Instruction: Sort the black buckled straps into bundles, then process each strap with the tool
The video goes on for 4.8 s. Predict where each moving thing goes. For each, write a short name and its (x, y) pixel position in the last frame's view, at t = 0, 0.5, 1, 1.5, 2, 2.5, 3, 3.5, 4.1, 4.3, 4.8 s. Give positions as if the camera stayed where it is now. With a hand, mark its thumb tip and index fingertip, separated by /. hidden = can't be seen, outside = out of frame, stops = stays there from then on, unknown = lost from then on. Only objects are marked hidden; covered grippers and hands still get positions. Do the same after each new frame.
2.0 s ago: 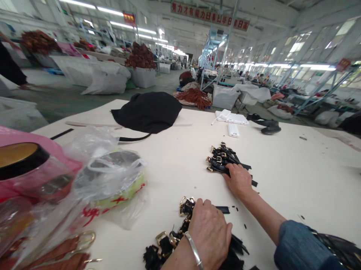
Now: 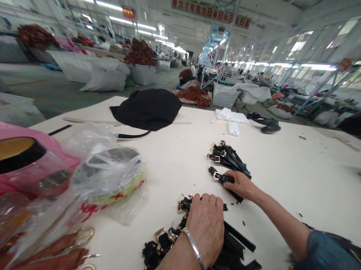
black strap with gold buckle: hidden hidden hidden hidden hidden (223, 167) (221, 206) hidden hidden hidden hidden
black strap with gold buckle: hidden hidden hidden hidden hidden hidden hidden (227, 159) (226, 160) (226, 161) (224, 203)
left hand: (221, 218)/(220, 207) (220, 224)/(217, 213) (221, 222)/(217, 214) (222, 218)/(223, 205) (222, 220)/(220, 211) (223, 220)/(219, 212) (220, 220)/(224, 195) (220, 223)/(217, 212) (220, 223)/(217, 211) (220, 224)/(216, 206) (218, 221)/(223, 194)
right hand: (226, 184)/(225, 184) (228, 187)/(223, 183) (229, 165)/(229, 167) (223, 213)/(219, 215) (229, 169)/(231, 164) (224, 172)/(225, 168) (221, 219)/(210, 207) (230, 165)/(235, 159) (226, 163)/(226, 159) (230, 162)/(227, 160) (228, 224)/(212, 212)

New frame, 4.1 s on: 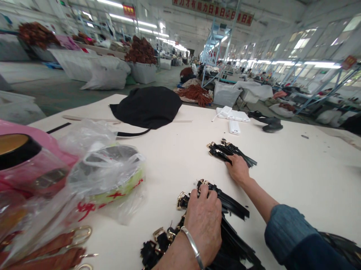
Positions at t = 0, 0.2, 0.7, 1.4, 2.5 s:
small bundle of black buckled straps: (230, 149) (230, 149) (230, 149) (221, 149) (162, 166)
black strap with gold buckle: (227, 159) (227, 160) (225, 203) hidden hidden
left hand: (221, 223)/(218, 211) (221, 225)/(217, 206) (219, 221)/(224, 194) (222, 224)/(220, 208) (225, 229)/(223, 199)
right hand: (228, 162)/(227, 158) (231, 161)/(228, 159) (230, 224)/(213, 212) (224, 156)/(230, 150) (178, 168)/(165, 161)

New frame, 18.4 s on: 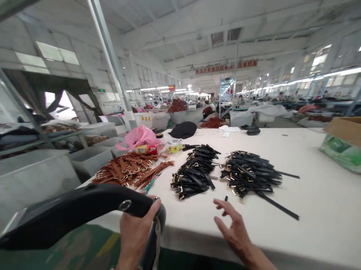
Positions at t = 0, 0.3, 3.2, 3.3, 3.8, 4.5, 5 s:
black vacuum nozzle with hose: (93, 204) hidden hidden hidden hidden (238, 214) (238, 209)
black strap with gold buckle: hidden hidden (269, 206) (268, 206) (265, 214) (268, 215) (267, 217)

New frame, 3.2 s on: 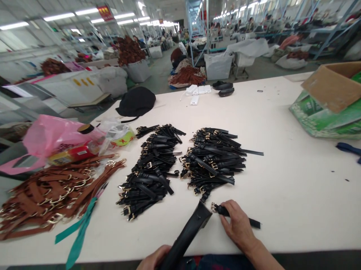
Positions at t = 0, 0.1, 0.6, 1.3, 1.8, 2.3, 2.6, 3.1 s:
black vacuum nozzle with hose: hidden hidden hidden (191, 241) (191, 237) (192, 235) (191, 234) (185, 245)
black strap with gold buckle: (227, 212) (226, 213) (221, 225) (224, 227) (222, 230) stops
right hand: (224, 215)/(220, 208) (224, 215)/(221, 208) (219, 228)/(214, 219) (221, 230)/(215, 221) (221, 231)/(219, 226) (225, 236)/(220, 226) (221, 232)/(217, 226) (215, 229)/(215, 232)

